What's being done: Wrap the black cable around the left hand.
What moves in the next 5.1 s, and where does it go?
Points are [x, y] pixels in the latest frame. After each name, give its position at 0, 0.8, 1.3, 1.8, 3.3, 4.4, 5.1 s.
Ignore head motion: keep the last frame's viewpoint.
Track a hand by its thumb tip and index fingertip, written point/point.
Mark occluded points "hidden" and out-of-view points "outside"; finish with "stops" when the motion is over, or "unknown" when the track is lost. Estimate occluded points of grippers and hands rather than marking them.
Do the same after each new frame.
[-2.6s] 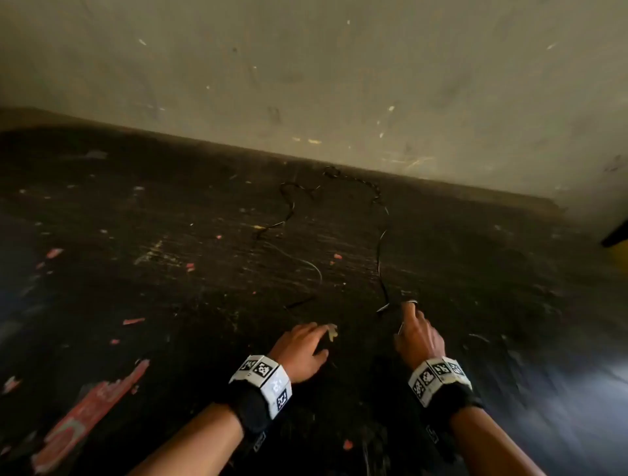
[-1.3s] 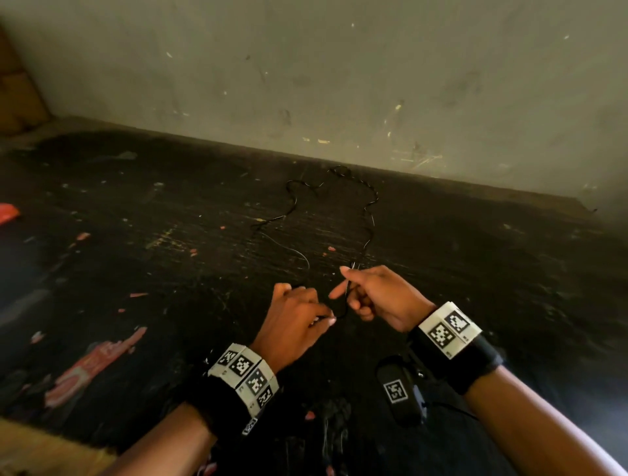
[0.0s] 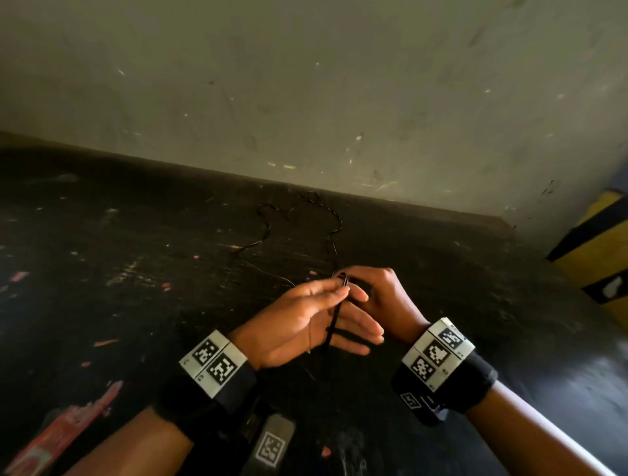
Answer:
black cable: [332, 236] [315, 244] [323, 266] [323, 273] [308, 292] [284, 250] [298, 313]
left hand: [349, 289]/[372, 299] [305, 238]/[322, 222] [304, 257]/[308, 233] [322, 287]/[331, 265] [328, 281]/[339, 257] [288, 205]/[294, 185] [316, 274]/[351, 263]
right hand: [336, 287]/[329, 280] [326, 314]/[315, 307] [325, 358]/[314, 354] [332, 319]/[333, 319] [330, 324]/[329, 327] [295, 316]/[291, 314] [340, 252]/[357, 251]

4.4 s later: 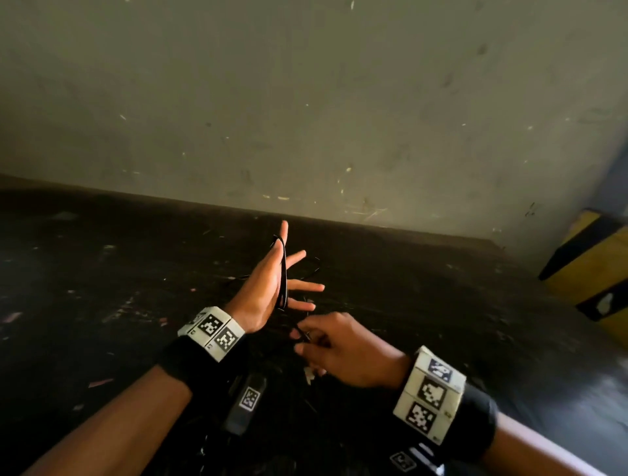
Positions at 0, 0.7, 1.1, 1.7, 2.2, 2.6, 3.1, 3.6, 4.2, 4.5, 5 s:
black cable: [283, 280] [298, 340] [291, 265] [311, 322] [295, 303] [294, 261] [276, 239] [302, 310] [304, 262] [298, 245] [303, 293]
left hand: [286, 236]/[290, 217] [314, 301]/[347, 289] [285, 213]/[298, 193] [324, 290]/[337, 265] [303, 262]/[341, 251] [285, 216]/[302, 199] [252, 195]/[254, 175] [316, 285]/[327, 260] [301, 220]/[330, 199] [290, 206]/[294, 183] [311, 266]/[322, 240]
right hand: [295, 344]/[291, 343] [336, 279]/[352, 277] [299, 346]/[292, 335] [344, 310]/[352, 305] [336, 245]/[358, 258] [290, 327]/[287, 307] [292, 317]/[273, 300] [342, 291]/[343, 287] [334, 278]/[328, 287] [289, 333]/[282, 318] [341, 287]/[334, 281]

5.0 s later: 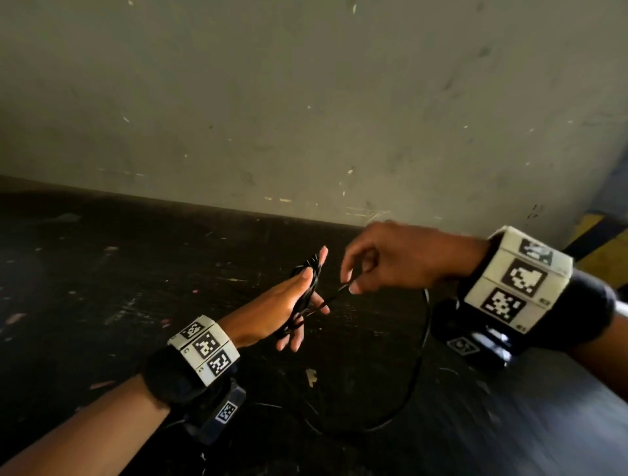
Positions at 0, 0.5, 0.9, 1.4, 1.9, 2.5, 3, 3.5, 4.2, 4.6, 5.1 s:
black cable: [306, 294] [310, 311] [301, 246] [285, 241] [306, 300] [297, 291] [279, 243] [287, 299] [271, 257] [281, 274] [289, 319]
left hand: [315, 267]/[325, 241] [328, 277]/[352, 263] [296, 204]/[330, 189] [287, 205]/[290, 186] [318, 272]/[329, 283] [304, 255]/[337, 241] [272, 203]/[284, 189] [297, 271]/[309, 257] [265, 224]/[293, 208] [272, 234]/[282, 221] [293, 278]/[300, 294]
right hand: [345, 288]/[338, 282] [352, 254]/[361, 254] [328, 274]/[325, 289] [291, 317]/[282, 312] [340, 256]/[343, 259] [331, 243]/[341, 262] [286, 313]/[282, 316] [314, 279]/[320, 282] [298, 294]/[289, 297] [280, 324]/[278, 312] [295, 345]/[291, 315]

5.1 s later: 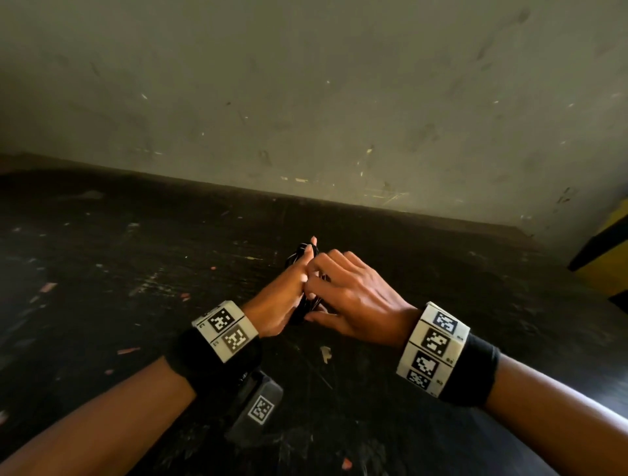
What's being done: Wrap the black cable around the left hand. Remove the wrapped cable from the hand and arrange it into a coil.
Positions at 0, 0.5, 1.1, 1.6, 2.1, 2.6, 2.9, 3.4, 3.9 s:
black cable: [306, 294] [304, 336] [307, 349] [313, 332] [287, 328] [233, 367] [195, 425] [226, 461] [320, 396]
black cable tie strap: hidden hidden hidden hidden hidden hidden hidden [227, 393] [321, 343]
left hand: [311, 255]/[318, 272] [320, 285]/[343, 292] [308, 289]/[325, 304] [304, 277]/[309, 300] [282, 272]/[271, 298] [224, 319]/[224, 330] [177, 372]/[179, 382] [221, 394]/[227, 398] [319, 348]/[317, 366]
right hand: [313, 320]/[309, 290] [303, 341]/[297, 332] [297, 315]/[290, 318] [314, 283]/[312, 294] [289, 307]/[295, 317] [251, 330]/[258, 356] [250, 417]/[240, 415] [239, 399]/[236, 400] [327, 345]/[330, 348]

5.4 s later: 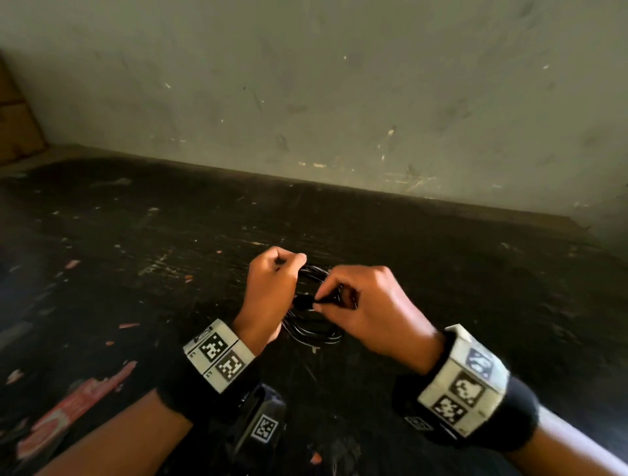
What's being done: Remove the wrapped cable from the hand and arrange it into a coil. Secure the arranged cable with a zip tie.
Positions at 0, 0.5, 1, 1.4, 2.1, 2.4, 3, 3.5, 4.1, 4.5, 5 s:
black cable: [314, 309] [305, 303] [315, 306] [324, 301] [326, 322] [323, 332] [327, 313] [307, 335] [219, 385] [161, 436] [179, 435]
black cable tie strap: [305, 300] [307, 259] [311, 257] [306, 252] [329, 268] [336, 279] [364, 287] [348, 346] [255, 407] [263, 420] [272, 438]
black cable tie strap: outside outside outside outside outside outside outside outside outside outside [226, 470]
left hand: [303, 252]/[303, 263] [295, 247]/[290, 244] [308, 255]/[316, 265] [307, 253]/[313, 264] [325, 260]/[327, 284] [328, 266]/[331, 295] [315, 293]/[317, 298] [307, 283]/[304, 301] [208, 334]/[211, 358] [142, 379]/[148, 399] [158, 381]/[155, 404]
right hand: [316, 307]/[316, 299] [313, 298]/[310, 288] [322, 291]/[312, 284] [325, 280]/[318, 272] [330, 279]/[327, 272] [335, 287]/[336, 264] [364, 288]/[362, 274] [312, 317]/[308, 296] [227, 371]/[229, 370] [207, 401]/[218, 436] [232, 468]/[241, 460]

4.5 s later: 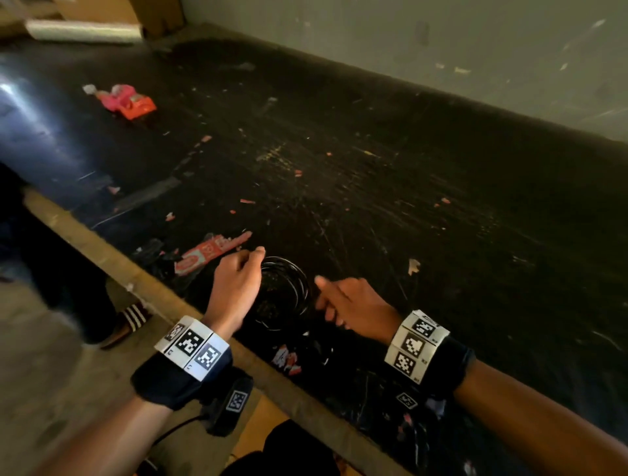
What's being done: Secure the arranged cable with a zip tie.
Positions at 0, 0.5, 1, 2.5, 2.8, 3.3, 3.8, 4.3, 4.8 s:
black cable: [276, 292] [289, 297] [383, 303] [434, 262] [436, 263] [441, 255] [450, 266] [448, 273] [444, 274]
black cable tie strap: [364, 311] [371, 328] [378, 347] [437, 305] [441, 306] [416, 291] [433, 308] [434, 311] [425, 306]
black cable tie strap: [320, 351] [319, 338] [411, 256] [456, 241] [456, 229] [455, 222] [474, 221] stops
left hand: [266, 244]/[269, 261] [278, 249]/[274, 266] [406, 239]/[394, 264] [449, 217]/[446, 220] [461, 211]/[454, 217] [447, 199]/[448, 218] [455, 215]/[461, 235] [455, 220]/[463, 240] [454, 218]/[452, 241]
right hand: [315, 279]/[318, 310] [323, 338]/[330, 335] [409, 255]/[404, 257] [451, 259]/[443, 247] [452, 247]/[441, 235] [456, 252]/[448, 240] [463, 249]/[448, 239] [465, 262]/[447, 247] [464, 252]/[451, 243]

